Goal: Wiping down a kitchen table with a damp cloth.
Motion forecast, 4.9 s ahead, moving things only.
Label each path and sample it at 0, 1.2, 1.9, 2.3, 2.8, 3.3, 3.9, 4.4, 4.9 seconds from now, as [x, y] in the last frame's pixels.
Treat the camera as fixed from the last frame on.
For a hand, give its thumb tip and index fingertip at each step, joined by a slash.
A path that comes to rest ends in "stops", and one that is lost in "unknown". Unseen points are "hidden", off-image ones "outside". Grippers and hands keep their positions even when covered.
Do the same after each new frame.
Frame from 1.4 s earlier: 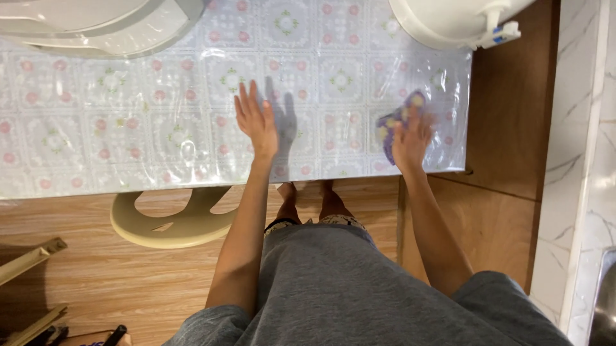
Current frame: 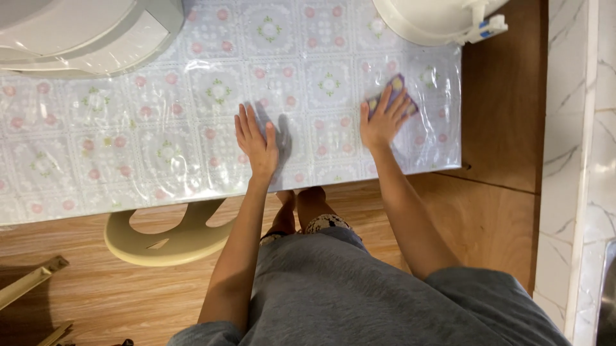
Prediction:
purple patterned cloth: [393, 102] [364, 29] [326, 100] [324, 26] outside [292, 55] [278, 5] [276, 92] [283, 108]
left hand: [270, 123]/[249, 106] [280, 104]/[260, 88] [263, 108]/[251, 89] [244, 101]/[235, 83] [240, 106]/[229, 89] [242, 112]/[233, 94] [245, 107]/[237, 91] [245, 107]/[237, 90] [256, 123]/[244, 104]
right hand: [364, 103]/[391, 85] [342, 44]/[364, 15] [311, 128]/[309, 97] [303, 48]/[313, 17] [269, 24]/outside [295, 74]/[282, 52] [271, 28]/[265, 4] [283, 103]/[268, 94] [276, 118]/[263, 105]

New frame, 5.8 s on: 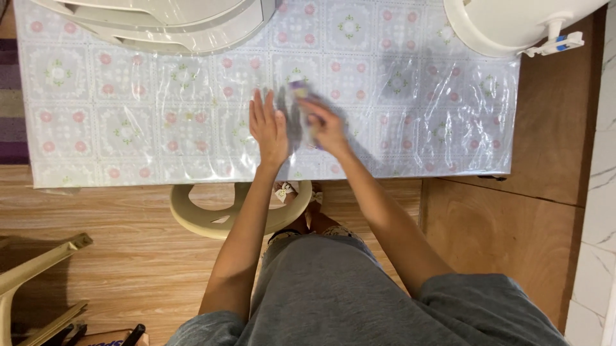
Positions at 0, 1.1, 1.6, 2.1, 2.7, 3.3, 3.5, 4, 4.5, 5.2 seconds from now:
purple patterned cloth: [308, 108] [370, 117] [310, 92] [353, 125] [333, 103] [348, 124] [316, 94] [266, 91] [310, 71] [311, 96]
left hand: [278, 110]/[269, 91] [269, 98]/[263, 82] [274, 103]/[269, 82] [265, 102]/[260, 83] [266, 104]/[264, 85] [268, 103]/[266, 85] [257, 99]/[255, 81] [241, 100]/[241, 82] [234, 101]/[237, 84] [234, 104]/[240, 87]
right hand: [311, 118]/[298, 102] [355, 126]/[365, 95] [296, 99]/[307, 76] [336, 124]/[353, 109] [334, 108]/[332, 88] [334, 129]/[344, 108] [303, 98]/[309, 75] [266, 106]/[249, 91] [292, 76]/[297, 48] [301, 104]/[302, 81]

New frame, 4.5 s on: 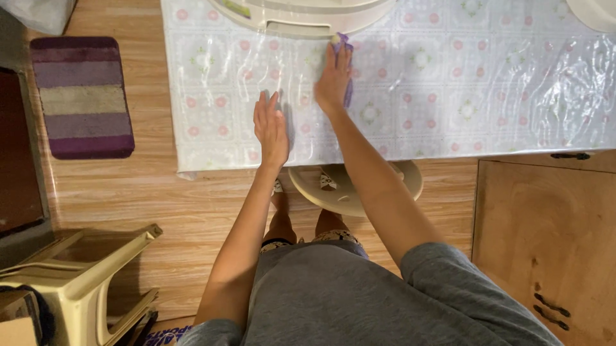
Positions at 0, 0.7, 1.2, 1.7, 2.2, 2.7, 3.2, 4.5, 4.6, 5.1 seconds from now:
purple patterned cloth: [343, 65] [349, 92] [281, 61] [209, 35] [255, 103] [271, 136] [374, 136] [301, 101] [288, 101] [322, 109]
left hand: [279, 112]/[277, 93] [280, 115]/[280, 95] [247, 110]/[246, 92] [205, 116]/[204, 96] [220, 118]/[219, 97] [250, 136]/[252, 115] [276, 150]/[276, 125] [250, 149]/[253, 133] [252, 149]/[257, 135] [292, 180]/[308, 182]
right hand: [325, 74]/[328, 44] [339, 101]/[338, 78] [272, 72]/[260, 47] [209, 47]/[182, 33] [260, 111]/[234, 97] [276, 143]/[259, 130] [365, 143]/[364, 119] [291, 115]/[285, 92] [286, 118]/[277, 99] [319, 119]/[309, 113]

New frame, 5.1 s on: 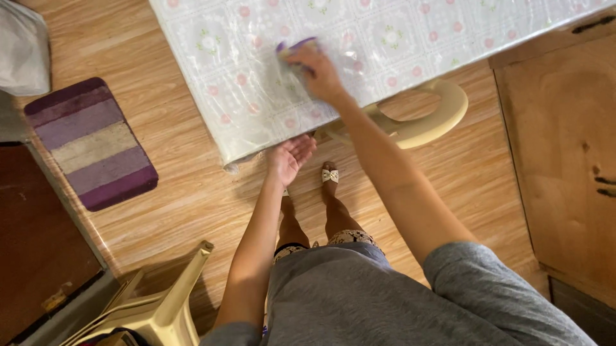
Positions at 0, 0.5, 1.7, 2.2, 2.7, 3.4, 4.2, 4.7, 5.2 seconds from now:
purple patterned cloth: [299, 54] [285, 138] [394, 118] [556, 56] [501, 10] [448, 78] outside outside outside
left hand: [292, 138]/[308, 136] [278, 141]/[299, 133] [361, 115]/[380, 118] [465, 43]/[487, 46] [442, 63]/[457, 62] [412, 87]/[422, 80] [498, 46]/[514, 45] [541, 61]/[556, 66] [491, 74]/[508, 74]
right hand: [300, 65]/[287, 62] [297, 151]/[279, 151] [394, 120]/[399, 99] [563, 51]/[584, 20] [507, 20]/[497, 3] [444, 79]/[436, 65] outside outside outside

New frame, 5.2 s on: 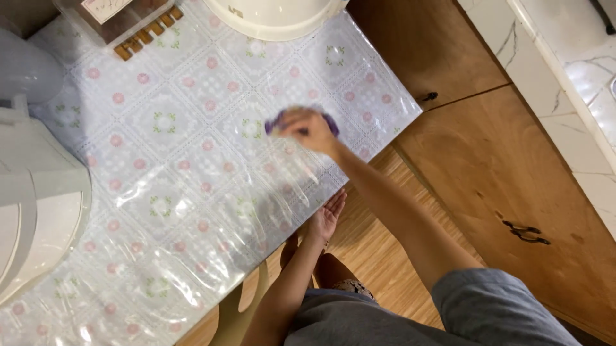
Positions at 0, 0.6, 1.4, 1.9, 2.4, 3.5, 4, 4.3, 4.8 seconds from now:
purple patterned cloth: [300, 122] [316, 150] [304, 206] [377, 210] [554, 223] outside outside outside outside
left hand: [322, 194]/[338, 189] [300, 207]/[315, 198] [301, 195]/[311, 195] [338, 183]/[345, 184] [494, 185]/[502, 190] outside outside outside outside
right hand: [286, 127]/[281, 135] [321, 153]/[305, 145] [303, 208]/[293, 207] [394, 197]/[382, 172] [593, 223]/[591, 198] outside outside outside outside

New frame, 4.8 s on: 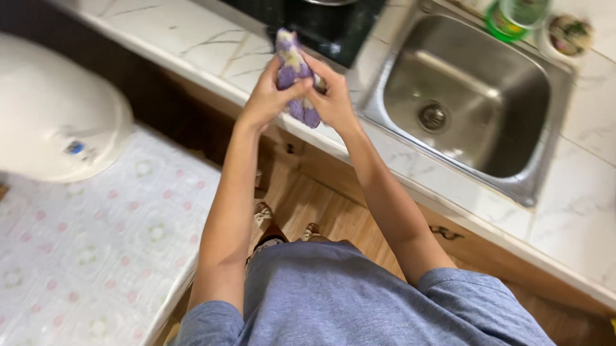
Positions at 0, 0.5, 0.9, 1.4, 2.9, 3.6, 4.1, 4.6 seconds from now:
purple patterned cloth: [296, 79] [129, 50] [146, 30] [231, 66] [500, 158] [525, 14] outside [504, 19]
left hand: [305, 77]/[289, 45] [116, 58]/[110, 47] [99, 40]/[100, 32] [170, 43]/[179, 39] [438, 107]/[438, 88] [525, 14]/outside outside [487, 35]/[490, 12]
right hand: [295, 83]/[300, 49] [127, 44]/[117, 33] [111, 51]/[104, 18] [204, 71]/[208, 50] [494, 151]/[484, 136] outside outside outside

